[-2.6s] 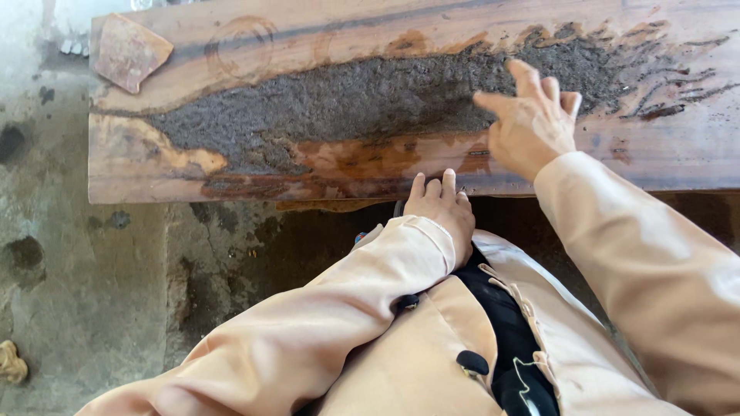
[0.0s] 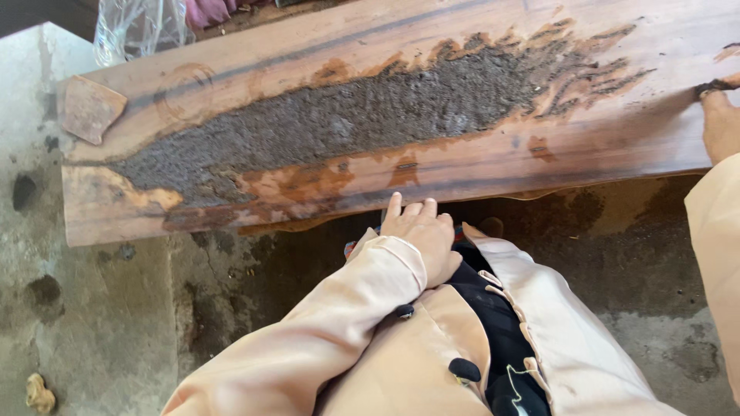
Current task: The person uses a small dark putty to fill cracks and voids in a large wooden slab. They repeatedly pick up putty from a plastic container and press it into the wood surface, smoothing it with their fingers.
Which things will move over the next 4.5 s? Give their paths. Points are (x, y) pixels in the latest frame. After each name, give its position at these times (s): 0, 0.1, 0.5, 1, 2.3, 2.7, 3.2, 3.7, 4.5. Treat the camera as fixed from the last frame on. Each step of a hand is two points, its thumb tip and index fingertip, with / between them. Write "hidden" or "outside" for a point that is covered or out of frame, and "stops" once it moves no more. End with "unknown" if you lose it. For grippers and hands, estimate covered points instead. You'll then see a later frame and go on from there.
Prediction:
small lump of dark putty: hidden (703, 86) (639, 46) (573, 48) (668, 58) (671, 48) outside outside outside
left hand: (453, 260)/(440, 224) (483, 260)/(471, 218) (523, 219)/(502, 168) (523, 193)/(493, 156) (648, 142)/(620, 140) (651, 127)/(616, 130) (714, 150)/(672, 152) outside/(719, 200) outside

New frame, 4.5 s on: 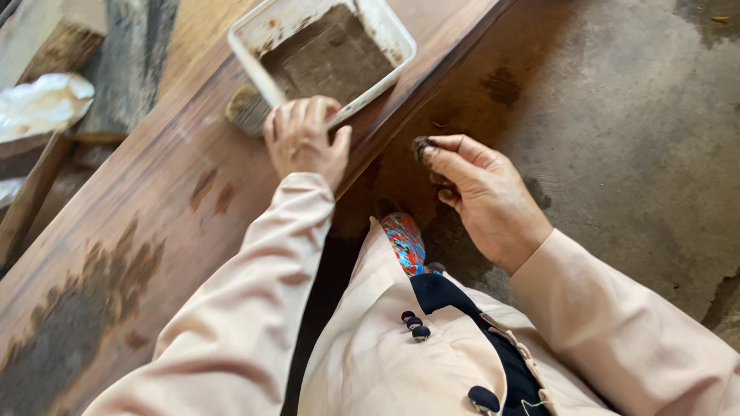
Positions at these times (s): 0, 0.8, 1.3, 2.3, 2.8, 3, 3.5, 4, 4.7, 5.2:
small lump of dark putty: (423, 148) outside outside hidden hidden hidden hidden outside outside outside
square translucent plastic container: (323, 55) (206, 88) (197, 145) stops
left hand: (348, 128)/(335, 114) (261, 118)/(231, 99) outside outside outside outside outside (364, 31)/(322, 34) outside outside
right hand: (434, 153)/(427, 146) outside outside outside outside outside outside outside outside outside

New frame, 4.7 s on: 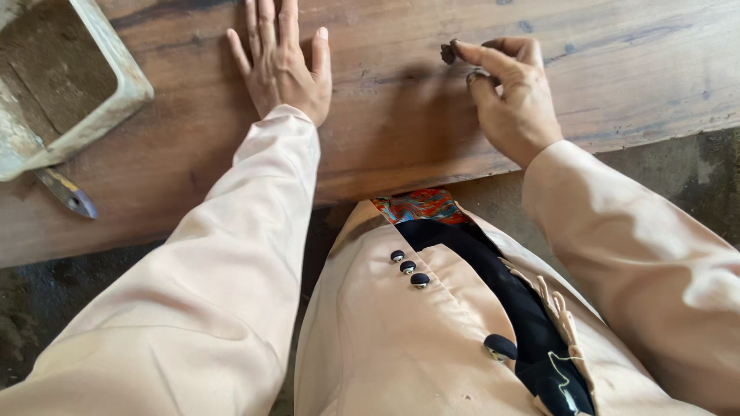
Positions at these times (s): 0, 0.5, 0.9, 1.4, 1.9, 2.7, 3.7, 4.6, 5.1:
small lump of dark putty: (449, 52) (457, 57) (463, 75) (460, 66) (450, 56) stops
left hand: (330, 32)/outside (337, 53)/outside (347, 63)/(306, 11) (350, 61)/(309, 7) (350, 59)/(310, 6) (349, 56)/(308, 3) (352, 55)/(312, 1) stops
right hand: (480, 78)/(467, 50) (476, 107)/(460, 58) (485, 125)/(476, 88) (469, 122)/(463, 78) (533, 129)/(525, 103) (519, 128)/(506, 95) (541, 139)/(532, 99) (558, 118)/(542, 86) (557, 121)/(547, 88)

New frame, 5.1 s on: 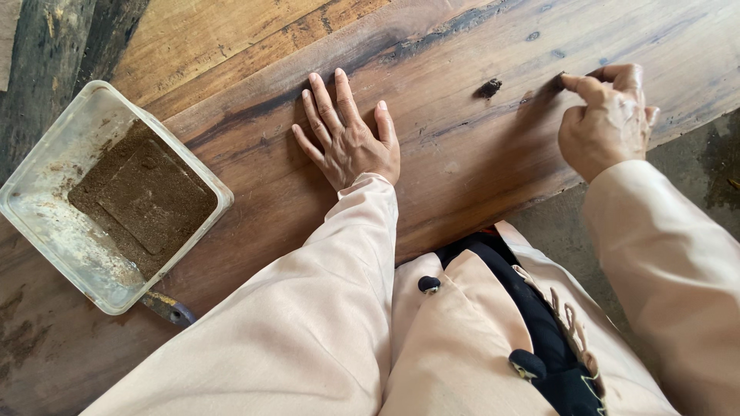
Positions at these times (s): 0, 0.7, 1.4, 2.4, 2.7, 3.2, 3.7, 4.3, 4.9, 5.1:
left hand: (381, 104)/(336, 69) (381, 105)/(336, 69) (383, 106)/(338, 71) (383, 104)/(339, 69) (383, 104)/(338, 69) (382, 100)/(337, 65) (377, 92)/(336, 54) (366, 126)/(330, 88) stops
right hand: (583, 114)/(563, 88) (596, 126)/(574, 107) (616, 115)/(590, 92) (628, 104)/(604, 87) (624, 96)/(600, 78) (605, 100)/(581, 87) (593, 95)/(569, 80) (487, 133)/(464, 105) (483, 139)/(461, 116) (490, 153)/(463, 136)

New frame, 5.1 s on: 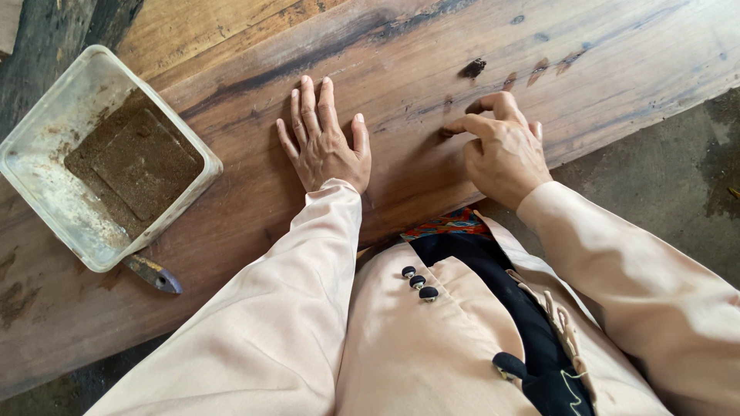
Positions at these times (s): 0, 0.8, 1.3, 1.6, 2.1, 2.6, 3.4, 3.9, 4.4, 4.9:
right hand: (477, 144)/(452, 126) (479, 118)/(457, 95) (485, 115)/(460, 98) (484, 131)/(456, 118) (487, 126)/(461, 110) (486, 129)/(458, 115) (484, 117)/(458, 95) (483, 114)/(456, 96) (471, 124)/(447, 110) (513, 132)/(490, 106)

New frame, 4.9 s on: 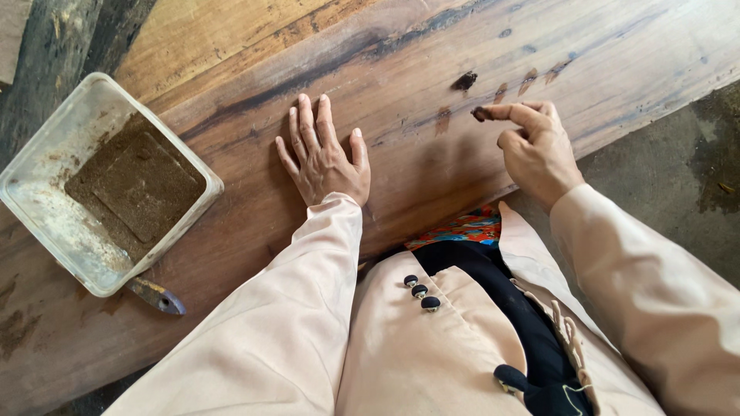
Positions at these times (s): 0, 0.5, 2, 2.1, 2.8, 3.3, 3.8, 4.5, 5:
small lump of dark putty: (465, 81) (465, 81) (491, 80) (482, 98) (674, 110) outside outside outside outside
left hand: (356, 133)/(321, 96) (355, 128)/(319, 91) (352, 128)/(315, 90) (349, 129)/(313, 91) (529, 90)/(514, 39) (634, 107)/(625, 57) (671, 28)/outside outside outside
right hand: (508, 136)/(484, 113) (474, 133)/(450, 123) (500, 88)/(497, 90) (496, 103)/(489, 106) (684, 119)/(669, 114) outside outside outside outside

